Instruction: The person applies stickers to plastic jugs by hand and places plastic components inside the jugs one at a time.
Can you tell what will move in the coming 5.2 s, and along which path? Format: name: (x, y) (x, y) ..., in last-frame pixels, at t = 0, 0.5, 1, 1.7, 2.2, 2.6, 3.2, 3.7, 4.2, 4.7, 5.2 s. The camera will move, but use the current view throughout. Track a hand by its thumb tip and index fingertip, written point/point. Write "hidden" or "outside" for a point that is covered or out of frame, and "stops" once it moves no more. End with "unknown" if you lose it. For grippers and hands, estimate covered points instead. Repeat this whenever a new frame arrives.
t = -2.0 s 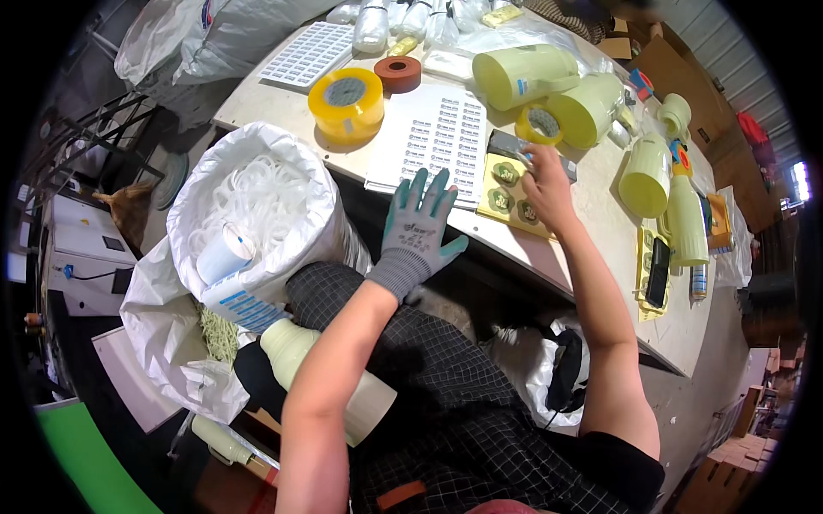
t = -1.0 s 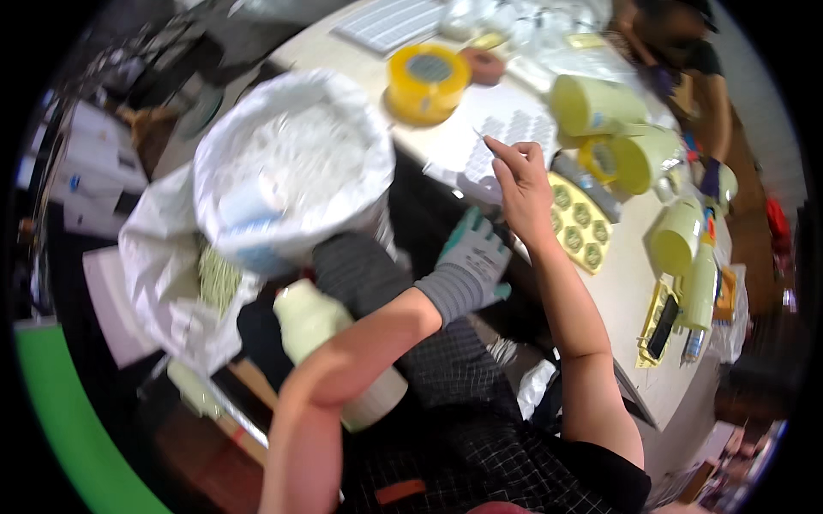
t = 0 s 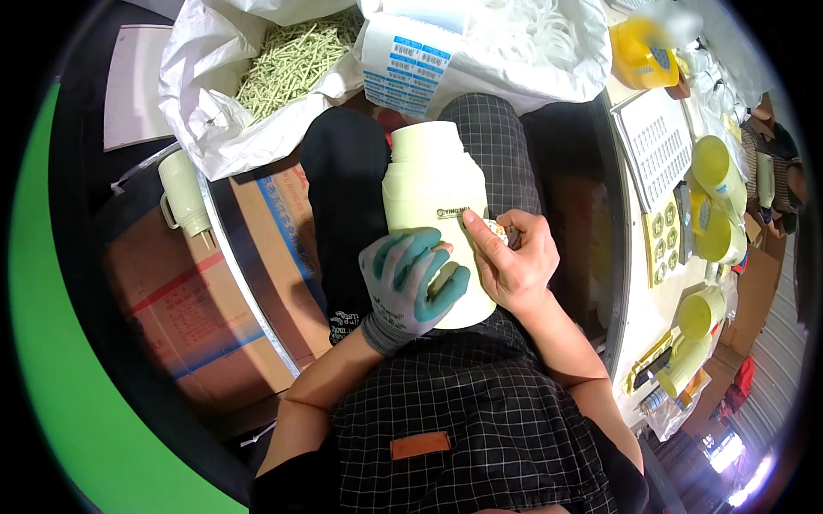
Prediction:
pale green plastic jug: (437, 225) (442, 224) (428, 225) (453, 217) (453, 217) (453, 217) (438, 220) (433, 217) (430, 210) (717, 143) (738, 128)
small blade tool with wrapped handle: (495, 230) (496, 227) (501, 230) (671, 236) (673, 240) (693, 268) (503, 194) (466, 184) (505, 276) (746, 224) (714, 222)
small black-text logo sticker: (451, 212) (454, 212) (408, 203) hidden hidden hidden hidden hidden hidden hidden hidden
green flower sticker: hidden hidden hidden (643, 217) (639, 222) (635, 248) (445, 213) (434, 214) (402, 206) hidden hidden
left hand: (460, 270)/(446, 246) (462, 264)/(450, 236) (380, 161)/(360, 120) (613, 199)/(627, 172) (633, 219)/(647, 202) (604, 230)/(631, 212) (452, 305)/(416, 255) (442, 287)/(429, 243) (406, 278)/(388, 238) (493, 305)/(491, 250) (393, 236)/(365, 200)
right hand: (476, 238)/(465, 213) (484, 234)/(472, 211) (470, 230)/(473, 201) (663, 228)/(664, 233) (652, 223)/(660, 233) (656, 247)/(665, 253) (460, 195)/(491, 183) (447, 192)/(482, 165) (463, 286)/(473, 215) (729, 195)/(743, 194) (653, 184)/(672, 181)

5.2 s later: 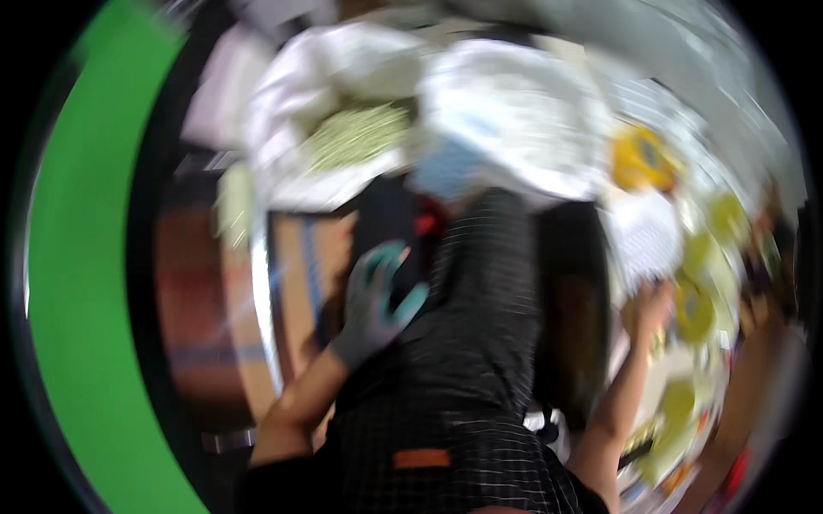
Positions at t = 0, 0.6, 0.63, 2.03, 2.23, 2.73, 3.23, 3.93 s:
pale green plastic jug: (235, 206) (254, 198) (256, 198) (428, 282) (428, 274) (338, 187) (423, 263) (456, 285)
small blade tool with wrapped handle: (689, 295) (656, 302) stops
left hand: (413, 286)/(399, 248) (269, 225)/(238, 242) (274, 224)/(239, 240) (400, 303)/(388, 271) (422, 313)/(422, 282) (365, 214)/(287, 186) (448, 295)/(408, 241) (471, 335)/(458, 268)
right hand: (645, 278)/(664, 274) (519, 303)/(544, 278) (520, 304)/(545, 279) (379, 293)/(404, 239) (407, 300)/(431, 250) (349, 219)/(343, 160) (452, 295)/(443, 240) (519, 151)/(516, 158)

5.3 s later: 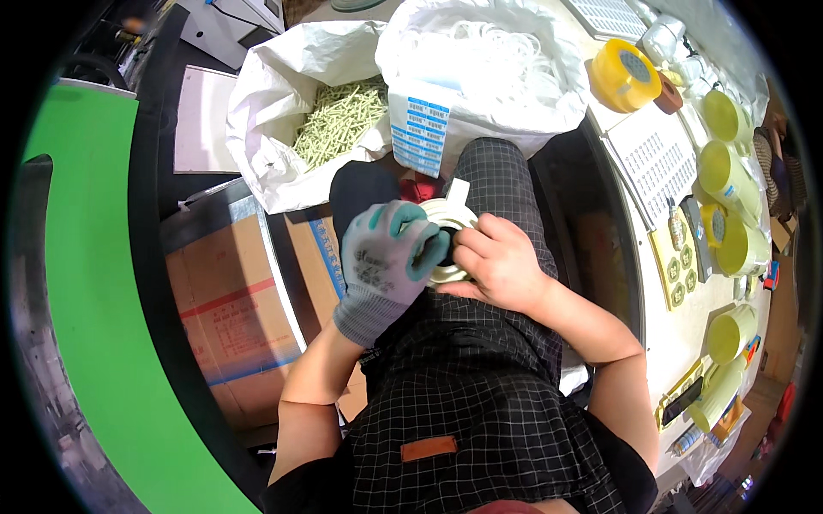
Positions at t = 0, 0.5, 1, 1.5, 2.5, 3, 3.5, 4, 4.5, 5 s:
pale green plastic jug: (441, 239) (469, 263) (443, 271) (441, 270) (436, 254) (465, 256) (435, 251) (437, 243) stops
small blade tool with wrapped handle: (676, 229) (676, 229) (676, 229) (676, 229) (676, 229) (676, 229) (676, 229) (685, 193) (658, 155) (662, 150)
blue and white label sticker: hidden hidden (397, 159) (398, 148) (369, 244) hidden hidden hidden hidden hidden
left hand: (437, 242)/(428, 230) (461, 267)/(456, 219) (395, 162)/(388, 144) (388, 147)/(381, 136) (363, 248)/(361, 249) (404, 289)/(401, 267) (409, 255)/(396, 220) (623, 238)/(641, 190) (615, 244)/(631, 202) (619, 244)/(634, 203)
right hand: (448, 288)/(463, 259) (512, 328)/(535, 271) (498, 337)/(507, 268) (494, 334)/(503, 263) (470, 324)/(477, 282) (496, 261)/(507, 163) (589, 182)/(601, 168) (671, 190)/(682, 183) (648, 159)/(656, 162) (659, 156)/(662, 146)

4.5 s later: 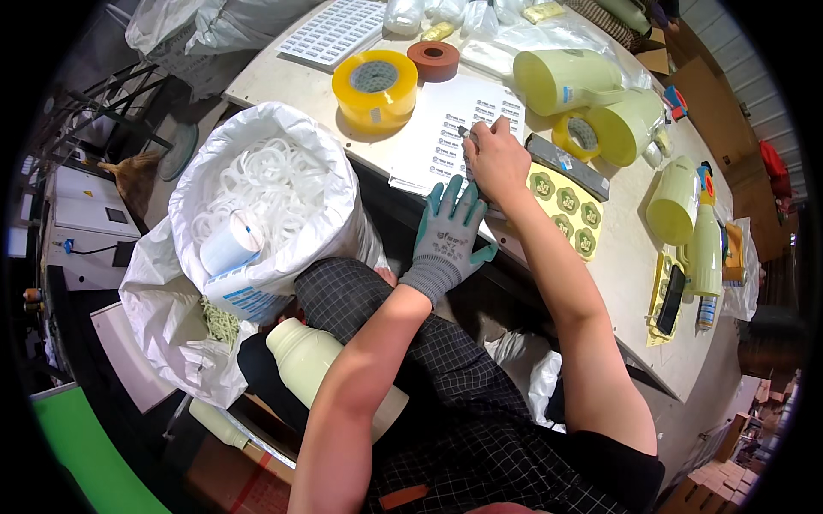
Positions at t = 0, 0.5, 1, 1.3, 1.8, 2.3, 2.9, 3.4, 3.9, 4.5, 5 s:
pale green plastic jug: (334, 378) (334, 378) (334, 378) (343, 382) (349, 380) (349, 380) (354, 375) (339, 383) (334, 387) stops
small blade tool with wrapped handle: (467, 134) (466, 125) (389, 277) (340, 380) (334, 389) (328, 391) (331, 373) (351, 371) (454, 302) (559, 212) (563, 178)
small black-text logo sticker: hidden (455, 123) (353, 280) (328, 379) (334, 381) (332, 382) (340, 370) (308, 379) hidden hidden hidden
green flower sticker: hidden hidden hidden hidden hidden hidden hidden hidden (540, 179) (540, 179) (562, 225)
left hand: (491, 247)/(478, 196) (495, 244)/(482, 194) (463, 385)/(448, 353) (361, 413)/(338, 408) (380, 414)/(360, 412) (388, 413)/(363, 406) (381, 406)/(351, 395) (318, 399)/(284, 387) (275, 343)/(260, 329) (541, 278)/(547, 231) (537, 273)/(535, 228)
right hand: (466, 140)/(477, 134) (474, 127)/(471, 113) (392, 294)/(362, 285) (362, 375)/(328, 382) (364, 382)/(333, 384) (362, 389)/(330, 385) (377, 354)/(343, 342) (373, 365)/(352, 348) (457, 288)/(452, 273) (553, 218)/(557, 211) (570, 190)/(564, 175)

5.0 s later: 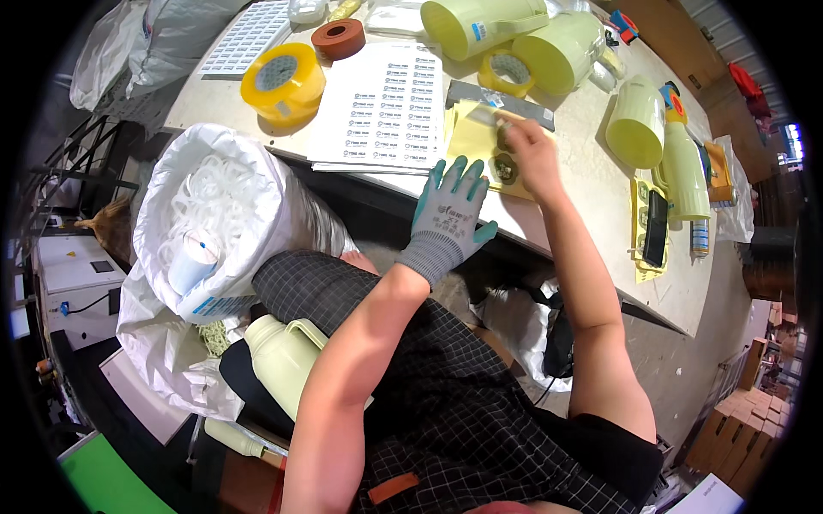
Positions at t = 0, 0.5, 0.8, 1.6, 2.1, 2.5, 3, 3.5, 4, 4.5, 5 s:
pale green plastic jug: (296, 373) (296, 373) (296, 373) (304, 381) (308, 367) (367, 148) outside hidden hidden hidden hidden
pale green plastic jug: (234, 437) (234, 437) (234, 437) (234, 437) (234, 437) (234, 437) (234, 437) (231, 438) (246, 427) (192, 438) (282, 427)
small blade tool with wrapped handle: (489, 118) (429, 218) (354, 308) (346, 369) (367, 383) (456, 152) (453, 147) (451, 142) stops
green flower sticker: (505, 168) (373, 208) (259, 347) (298, 389) (297, 384) (330, 104) hidden hidden hidden hidden hidden
left hand: (492, 225)/(480, 178) (373, 236)/(374, 219) (256, 353)/(258, 347) (296, 385)/(298, 384) (283, 406)/(288, 418) (292, 403)/(293, 417) (307, 412)/(307, 416) (263, 443)/(265, 460) (276, 425)/(277, 442) (245, 455)/(222, 477) (325, 442)/(274, 424)
right hand: (506, 130)/(498, 116) (425, 238)/(387, 229) (358, 322)/(322, 319) (344, 388)/(310, 382) (372, 385)/(330, 375) (416, 165)/(411, 140) (455, 72)/(464, 48) (368, 308)/(335, 284) (362, 323)/(348, 298) (318, 373)/(280, 360) (322, 428)/(272, 405)

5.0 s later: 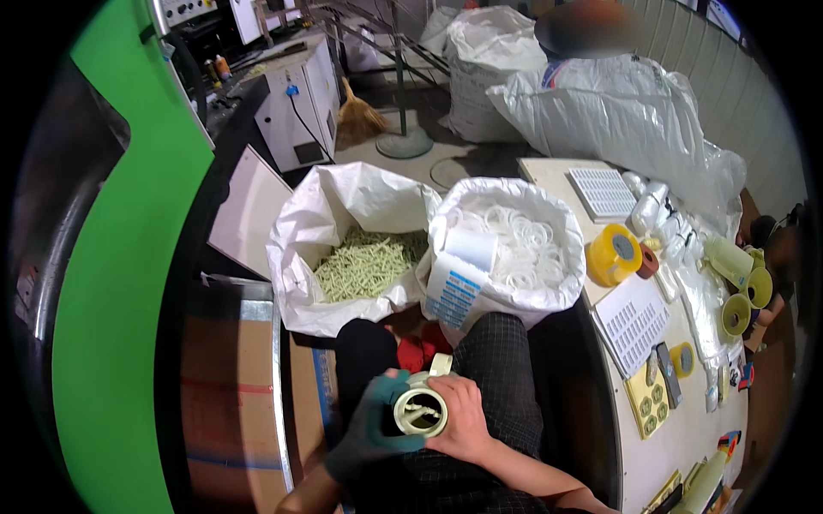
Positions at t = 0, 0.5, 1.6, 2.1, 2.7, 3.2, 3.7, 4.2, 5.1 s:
pale green plastic jug: (424, 401) (433, 392) (460, 390) (468, 383) (460, 381) (467, 380) (472, 389) (468, 393) (462, 420)
translucent white plastic ring: hidden hidden hidden (494, 306) (453, 390) (456, 391) (460, 403) (455, 405) hidden
left hand: (428, 442)/(415, 391) (444, 444)/(440, 426) (480, 438)/(464, 387) (481, 428)/(463, 376) (459, 415)/(446, 397) (452, 387)/(450, 373) (447, 393)/(449, 370) (442, 385)/(445, 375) (444, 299)/(433, 288)
right hand: (414, 432)/(430, 381) (428, 431)/(440, 388) (507, 345)/(504, 326) (506, 316)/(507, 312) (467, 432)/(469, 400) (461, 427)/(472, 408) (461, 436)/(469, 414) (454, 439)/(461, 420) (506, 467)/(518, 412)

